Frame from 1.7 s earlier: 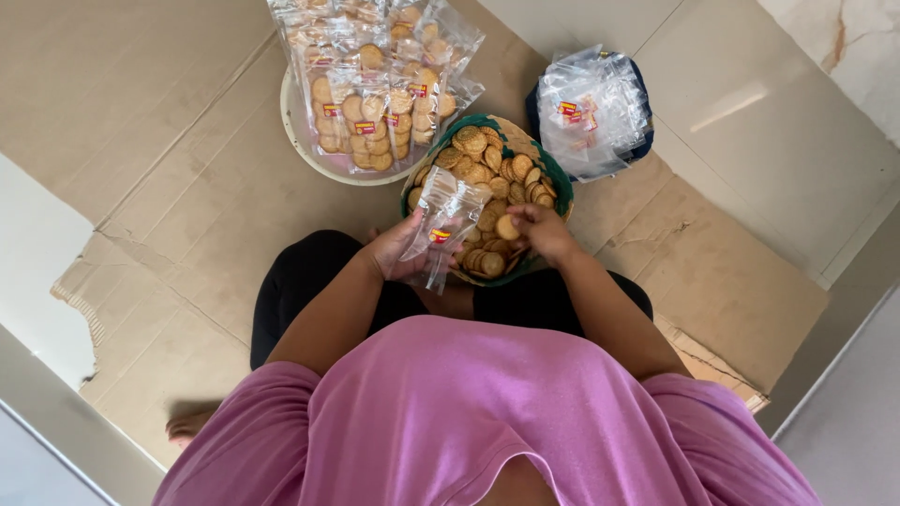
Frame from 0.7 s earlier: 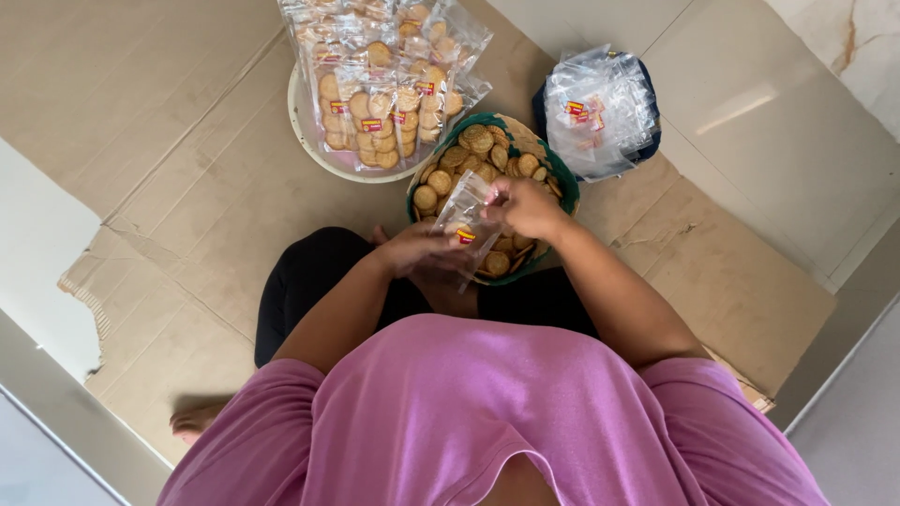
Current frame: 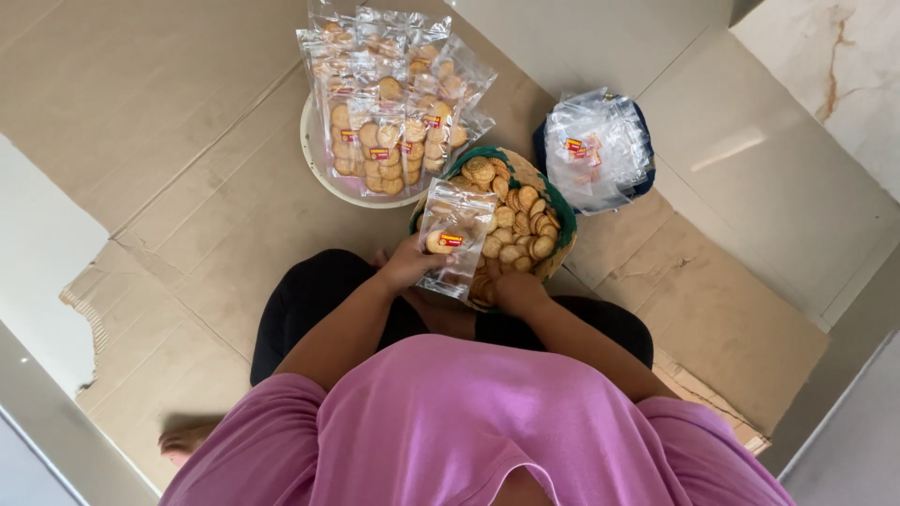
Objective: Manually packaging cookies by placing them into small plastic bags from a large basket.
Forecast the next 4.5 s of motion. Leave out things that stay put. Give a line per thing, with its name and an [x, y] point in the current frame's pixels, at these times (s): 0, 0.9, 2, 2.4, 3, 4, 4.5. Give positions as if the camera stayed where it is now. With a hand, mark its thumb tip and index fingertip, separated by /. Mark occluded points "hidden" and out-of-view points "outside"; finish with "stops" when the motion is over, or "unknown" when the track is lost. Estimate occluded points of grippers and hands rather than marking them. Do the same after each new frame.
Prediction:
clear plastic bag with red and yellow label: [453, 239] [454, 242] [466, 260] [464, 254] [466, 227] [463, 236] [462, 239]
round golden cookie: [439, 242] [440, 245] [455, 251] [456, 242] [467, 218] [458, 223] [448, 230]
round golden cookie: hidden [548, 192] [483, 252] [477, 252] [467, 231] [461, 239] [456, 245]
left hand: [453, 266]/[448, 246] [455, 270]/[449, 251] [462, 267]/[460, 261] [446, 257]/[452, 229] [440, 235]/[439, 211] [446, 234]/[448, 221] [442, 238]/[443, 236]
right hand: [497, 292]/[498, 288] [558, 194]/[559, 193] [490, 260]/[473, 245] [491, 252]/[485, 243] [491, 234]/[486, 226] [471, 242]/[473, 219] [474, 252]/[471, 230]

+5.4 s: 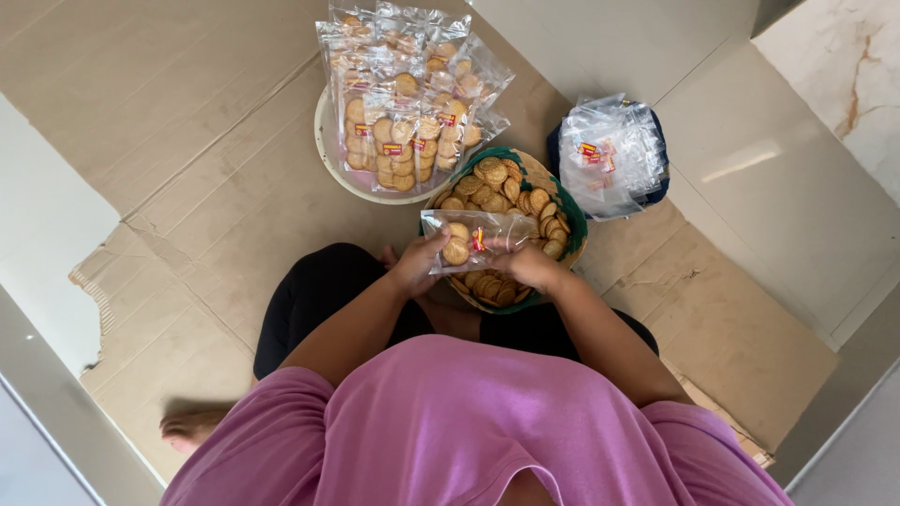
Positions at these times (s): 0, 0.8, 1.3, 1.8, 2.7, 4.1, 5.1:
clear plastic bag with red and yellow label: [477, 240] [475, 247] [479, 243] [470, 225] [456, 211] [464, 221] [463, 219]
round golden cookie: [456, 233] [449, 234] [443, 234] [433, 223] [417, 219] stops
round golden cookie: [456, 252] [450, 258] [447, 258] [439, 246] [427, 239] stops
left hand: [450, 224]/[459, 233] [459, 236]/[461, 239] [461, 243]/[458, 241] [445, 225]/[447, 229] [432, 218]/[435, 220] stops
right hand: [488, 262]/[481, 245] [487, 279]/[480, 251] [497, 260]/[487, 253] [503, 247]/[513, 243] [474, 285]/[473, 273] [543, 204]/[555, 196] [535, 213]/[546, 202]

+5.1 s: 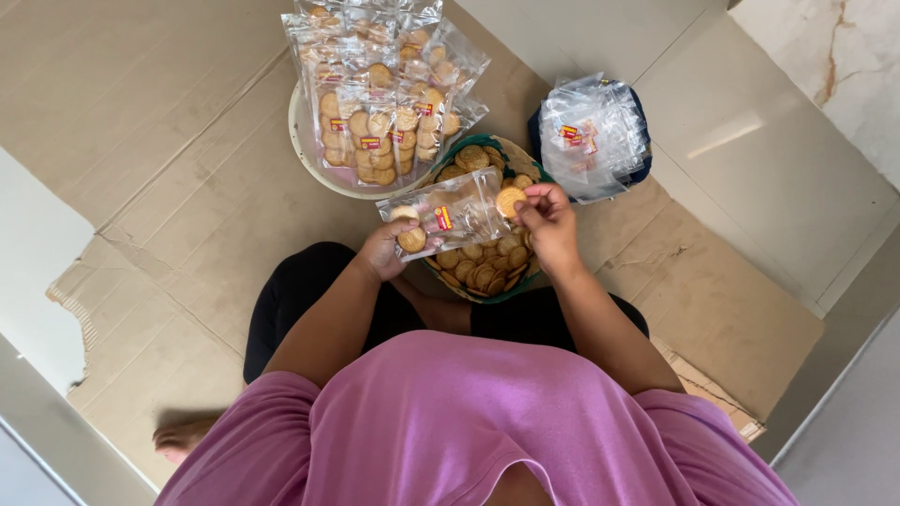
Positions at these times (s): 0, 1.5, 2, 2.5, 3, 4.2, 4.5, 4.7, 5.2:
clear plastic bag with red and yellow label: [443, 214] [461, 222] [457, 225] [464, 222] [451, 209] [446, 194] [446, 195] [444, 194] [432, 182]
round golden cookie: [404, 216] [423, 220] [419, 221] [423, 215] [406, 205] [400, 198] [400, 198] [398, 197] [387, 192]
round golden cookie: [412, 239] [433, 243] [434, 246] [434, 240] [418, 228] [414, 222] [415, 222] [413, 221] [405, 213]
round golden cookie: [510, 202] [454, 213] [443, 215] [448, 211] [431, 201] [423, 189] [423, 190] [421, 189] [408, 181]
left hand: [415, 218]/[421, 220] [442, 232]/[441, 226] [447, 233]/[442, 228] [442, 216]/[438, 219] [430, 205]/[426, 206] [419, 195]/[421, 202] [417, 195]/[422, 201] [414, 194]/[422, 197] [402, 188]/[406, 188]
right hand: [516, 203]/[526, 191] [460, 228]/[469, 215] [467, 230]/[466, 214] [466, 237]/[463, 215] [491, 215]/[494, 223] [493, 252]/[498, 224] [486, 248]/[494, 234] [513, 231]/[516, 240] [523, 200]/[519, 198]

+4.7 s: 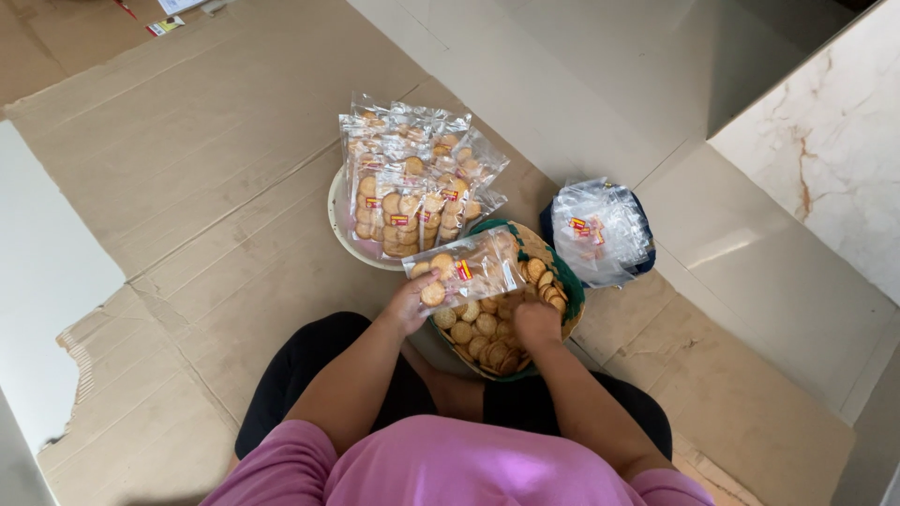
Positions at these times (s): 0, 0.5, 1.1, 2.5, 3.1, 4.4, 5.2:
clear plastic bag with red and yellow label: [461, 271] [451, 261] [456, 273] [469, 292] stops
round golden cookie: [442, 266] [431, 258] [437, 266] [452, 280] stops
round golden cookie: hidden [519, 277] [541, 273] [488, 294] [470, 303] [465, 305] [455, 304]
left hand: [435, 269]/[441, 273] [425, 264]/[427, 265] [433, 271]/[431, 273] [448, 287]/[443, 285] [448, 287]/[443, 287] [450, 294]/[448, 293] [452, 297]/[449, 286]
right hand: [521, 312]/[523, 320] [531, 282]/[527, 280] [552, 272]/[554, 273] [487, 302]/[496, 272] [485, 307]/[480, 290] [488, 310]/[478, 294] [495, 327]/[486, 296]

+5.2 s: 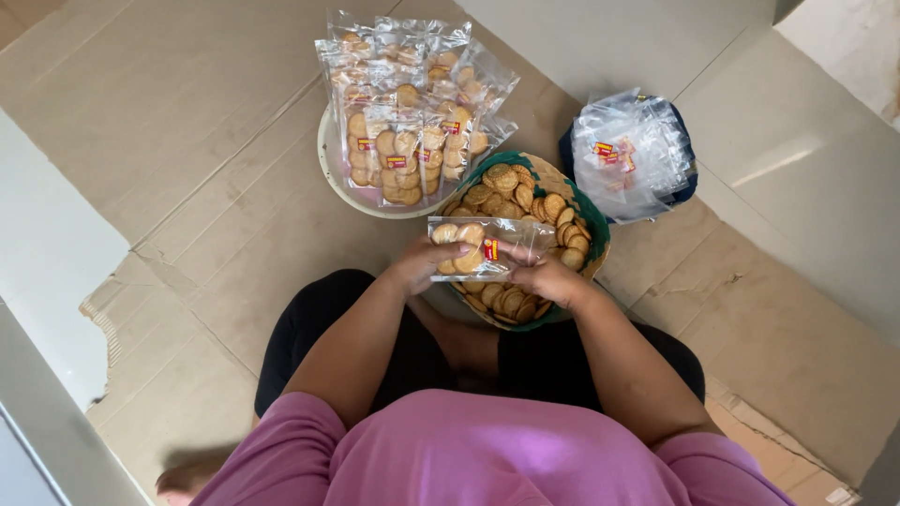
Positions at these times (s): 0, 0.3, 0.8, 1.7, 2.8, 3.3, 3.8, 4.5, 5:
clear plastic bag with red and yellow label: [488, 249] [484, 243] [468, 232] [444, 210] [461, 227] [462, 233] [461, 233] [476, 238] [478, 238]
round golden cookie: [444, 235] [439, 231] [422, 224] [398, 214] [415, 222] [417, 225] [415, 226] [430, 230] [435, 234]
round golden cookie: [449, 263] [443, 260] [429, 253] [413, 239] [425, 252] [426, 254] [424, 254] [439, 259] [445, 263]
round golden cookie: [470, 236] [464, 231] [448, 220] [422, 204] [440, 218] [443, 222] [441, 222] [456, 227] [457, 230]
round golden cookie: [468, 259] [463, 255] [449, 246] [430, 227] [442, 244] [443, 247] [442, 248] [459, 251] [463, 256]
round golden cookie: hidden hidden hidden hidden [544, 210] [537, 217] [489, 235] [484, 232] [475, 235]
left hand: [465, 253]/[462, 239] [459, 246]/[457, 238] [440, 230]/[439, 226] [415, 215]/[415, 209] [437, 228]/[433, 221] [439, 233]/[436, 225] [437, 232]/[434, 226] [457, 239]/[451, 234] [467, 250]/[457, 236]
right hand: [513, 281]/[502, 248] [513, 271]/[505, 250] [513, 257]/[514, 252] [496, 272]/[493, 263] [554, 214]/[557, 204] [541, 223]/[551, 212] [511, 239]/[508, 238] [489, 256]/[499, 229] [487, 250]/[495, 237]

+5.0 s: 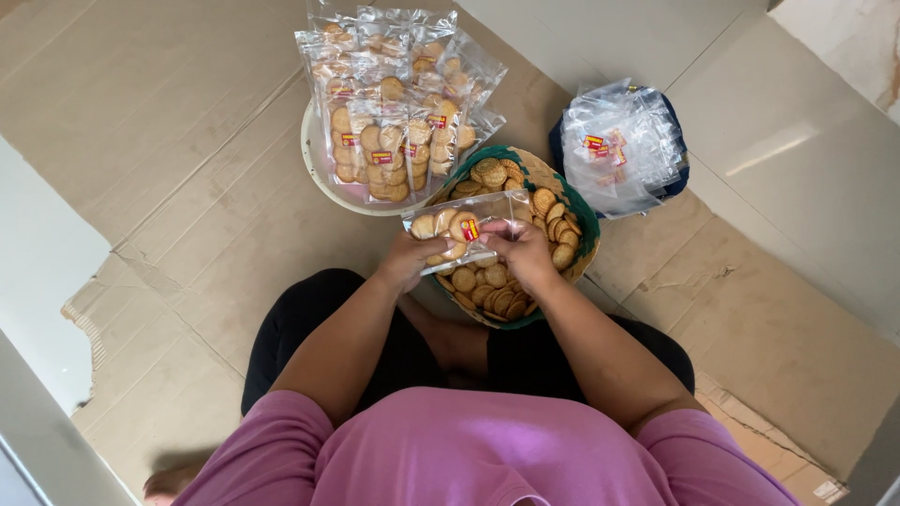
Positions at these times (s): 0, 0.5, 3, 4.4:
clear plastic bag with red and yellow label: [467, 229] [468, 228] [474, 216] [489, 224]
left hand: [456, 242]/[446, 228] [448, 234]/[446, 229] [465, 251]/[469, 226] [483, 263]/[484, 231]
right hand: [476, 241]/[484, 227] [496, 240]/[484, 224] unknown

